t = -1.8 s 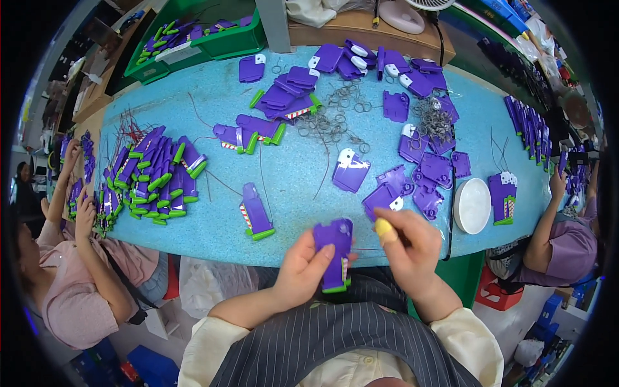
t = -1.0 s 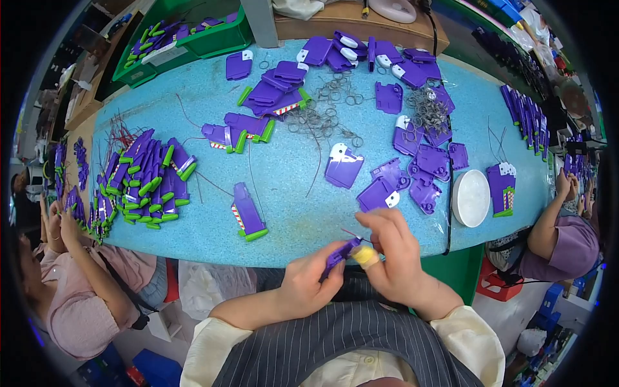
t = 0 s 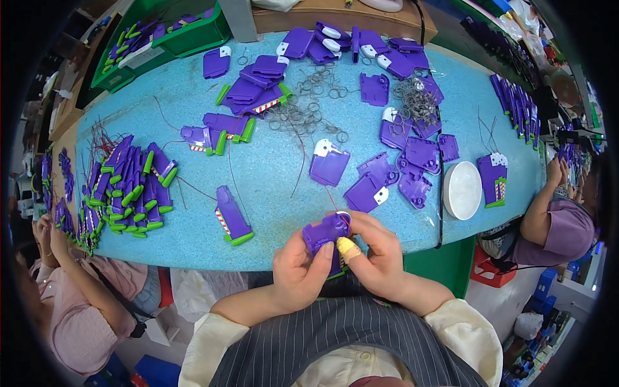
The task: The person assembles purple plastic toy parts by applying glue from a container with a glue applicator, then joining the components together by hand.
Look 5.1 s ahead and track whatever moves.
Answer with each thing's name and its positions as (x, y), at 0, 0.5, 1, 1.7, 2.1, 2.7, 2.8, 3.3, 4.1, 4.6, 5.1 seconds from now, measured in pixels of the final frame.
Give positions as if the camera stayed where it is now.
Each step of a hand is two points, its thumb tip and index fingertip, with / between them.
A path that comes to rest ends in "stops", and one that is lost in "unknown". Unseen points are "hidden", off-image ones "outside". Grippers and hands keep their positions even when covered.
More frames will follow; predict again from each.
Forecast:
purple toy wing with green tip: (335, 263) (336, 274) (318, 263) (334, 266) (346, 276) (348, 280) (349, 282) (339, 294) (351, 304) (352, 303) (353, 292)
purple plastic base plate: (326, 232) (325, 239) (302, 235) (340, 225) (365, 239) (365, 245) (369, 256) (336, 261) (348, 272) (352, 266) (352, 272)
purple cover with white corner: (366, 193) (366, 193) (366, 193) (366, 193) (366, 193) (366, 193) (366, 193) (363, 192) (360, 267) (363, 264) (356, 267)
small metal torsion spring: hidden hidden hidden hidden hidden (381, 244) (384, 250) (346, 251) hidden hidden hidden
left hand: (328, 250)/(329, 225) (324, 258)/(327, 229) (308, 251)/(310, 226) (341, 242)/(349, 219) (363, 258)/(373, 232) (360, 265)/(373, 241) (362, 271)/(375, 250) (338, 282)/(346, 253) (351, 297)/(362, 262) (356, 281)/(362, 264) (354, 283)/(355, 263)
right hand: (344, 250)/(337, 221) (342, 251)/(331, 219) (375, 168)/(392, 151) (461, 232)/(467, 225) (486, 236)/(488, 231) (395, 250)/(394, 240) (403, 250)/(405, 240) (368, 211)/(382, 190) (370, 271)/(358, 255) (370, 269)/(364, 243) (371, 275)/(380, 264)

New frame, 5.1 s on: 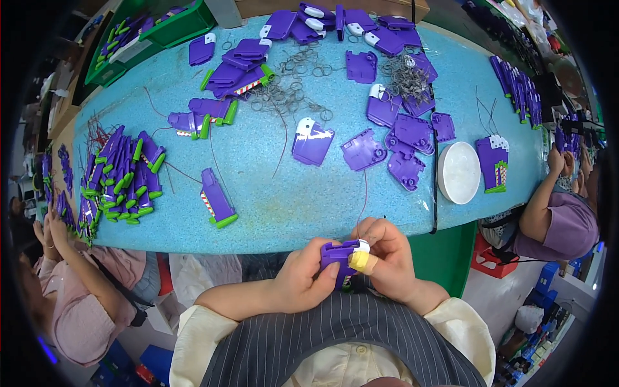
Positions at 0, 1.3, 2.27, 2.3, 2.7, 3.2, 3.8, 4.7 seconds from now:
purple toy wing with green tip: (344, 278) (492, 169) stops
purple cover with white corner: (344, 252) (487, 149) stops
purple toy wing with green tip: (218, 198) (218, 198) (218, 198) (218, 198) (218, 198) (218, 198) (267, 255) (310, 266)
purple plastic base plate: hidden (421, 211) (331, 219) (329, 218) (315, 229) (255, 179) (186, 151) (321, 231)
purple cover with white corner: hidden (426, 204) (338, 219) (337, 217) (321, 227) (340, 180) (345, 127) (345, 127)
left hand: (339, 268)/(340, 247) (343, 195)/(335, 147) (311, 235)/(331, 218) (307, 238)/(320, 214) (305, 253)/(313, 215) (246, 204)/(242, 187) (167, 159)/(176, 147) (318, 242)/(329, 228)
right hand: (355, 260)/(366, 249) (436, 221)/(443, 199) (329, 239)/(342, 176) (329, 242)/(340, 173) (322, 252)/(324, 189) (321, 220)/(326, 149) (300, 278)/(295, 258) (325, 182)/(317, 160)

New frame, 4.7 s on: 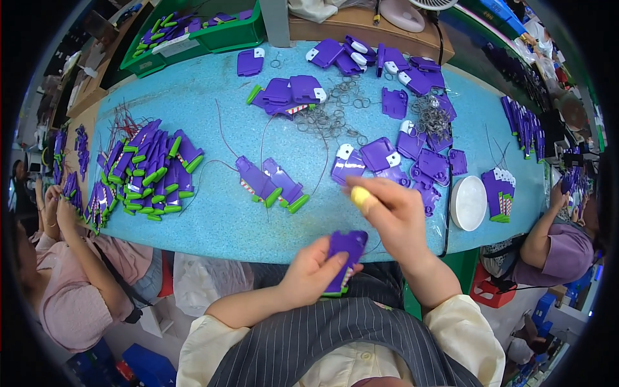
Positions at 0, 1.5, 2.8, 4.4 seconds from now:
purple toy wing with green tip: (337, 278) (334, 263) (348, 283) (334, 297)
purple plastic base plate: (348, 247) (345, 241) (349, 251) (336, 264)
small metal torsion spring: hidden hidden (479, 193) (347, 256)
left hand: (346, 256)/(355, 245) (345, 253)/(342, 231) (347, 265)/(358, 244) (334, 283)/(344, 258)
right hand: (363, 201)/(356, 182) (362, 248)/(353, 227) (484, 204)/(486, 198) (379, 163)/(401, 151)

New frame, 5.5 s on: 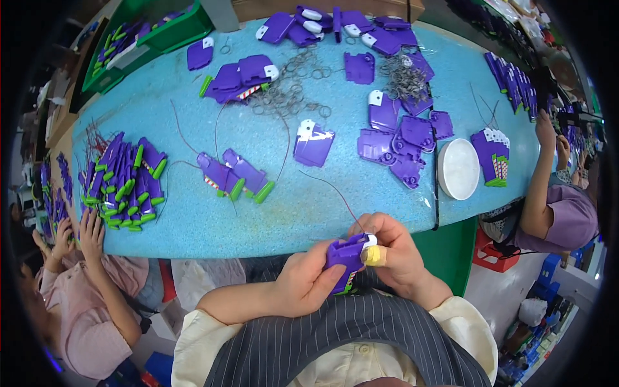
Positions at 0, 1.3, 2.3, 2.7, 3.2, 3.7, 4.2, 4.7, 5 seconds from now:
purple toy wing with green tip: (343, 279) (332, 247) (504, 167) stops
purple cover with white corner: (352, 248) (341, 237) (504, 148) stops
purple plastic base plate: hidden hidden (318, 237) (307, 233) (182, 154) (240, 222) (286, 214) (299, 219) (317, 230)
purple cover with white corner: (258, 70) (258, 70) (327, 237) (318, 232) (347, 156) stops
purple toy wing with green tip: (248, 174) (248, 174) (248, 174) (248, 174) (237, 166) (398, 225) (293, 260) (308, 256) (323, 265)
left hand: (341, 268)/(346, 246) (346, 253)/(345, 231) (316, 241)/(302, 190) (301, 256)/(304, 213) (170, 156)/(168, 143) (229, 230)/(236, 210) (279, 224)/(298, 207) (301, 234)/(311, 212) (316, 247)/(323, 219)
right hand: (362, 251)/(365, 230) (353, 257)/(356, 243) (333, 265)/(325, 205) (311, 256)/(310, 204) (289, 205)/(259, 172) (426, 261)/(419, 227) (360, 240)/(338, 212) (340, 226)/(339, 211) (345, 227)/(351, 216)

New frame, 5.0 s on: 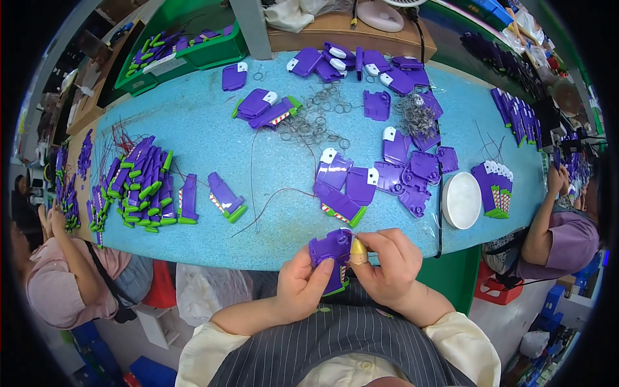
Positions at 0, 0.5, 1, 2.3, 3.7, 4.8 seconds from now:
purple plastic base plate: (331, 248) (331, 249) (338, 266) (309, 258) (353, 216) (351, 216)
purple toy wing with green tip: (335, 278) (332, 272) (336, 295) (318, 293) (363, 255) (364, 256)
small metal torsion spring: hidden hidden hidden (395, 150) (395, 236) (387, 228)
left hand: (328, 263)/(336, 239) (329, 264)/(339, 244) (335, 279)/(345, 258) (315, 273)/(326, 253) (354, 228)/(361, 211) (353, 233)/(358, 213)
right hand: (356, 246)/(363, 236) (350, 248)/(359, 239) (397, 179)/(395, 167) (395, 160)/(402, 160) (402, 240)/(400, 239) (401, 233)/(403, 222)

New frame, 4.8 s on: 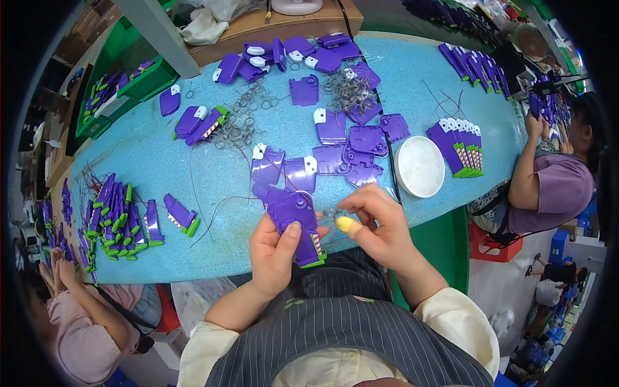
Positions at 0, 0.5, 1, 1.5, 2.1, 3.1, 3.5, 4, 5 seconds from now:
purple plastic base plate: (291, 209) (297, 202) (305, 189) (326, 190) (289, 191) (314, 230) (320, 250) (265, 236) (294, 264)
purple cover with white corner: (301, 173) (301, 173) (301, 173) (301, 173) (301, 173) (301, 173) (301, 173) (301, 173) (321, 168)
purple toy wing with green tip: (308, 248) (314, 235) (322, 237) (309, 237) (302, 237) (317, 267) (313, 277) (285, 272) (299, 299)
small metal torsion spring: (334, 214) (340, 196) (345, 205) (350, 190) (356, 172) (352, 224) (331, 243) (270, 223) (301, 252)
left hand: (295, 225)/(300, 203) (301, 214)/(305, 191) (307, 203)/(317, 192) (325, 199)/(333, 194) (291, 202)/(299, 187) (311, 249)/(321, 221) (311, 265)/(324, 244) (274, 258)/(281, 230) (298, 288)/(302, 256)
right hand: (350, 216)/(349, 204) (351, 198)/(348, 195) (361, 209)/(356, 201) (371, 233)/(358, 227) (363, 180)/(360, 178) (366, 233)/(365, 222) (343, 244)/(347, 228) (315, 250)/(309, 219) (328, 187)/(332, 169)

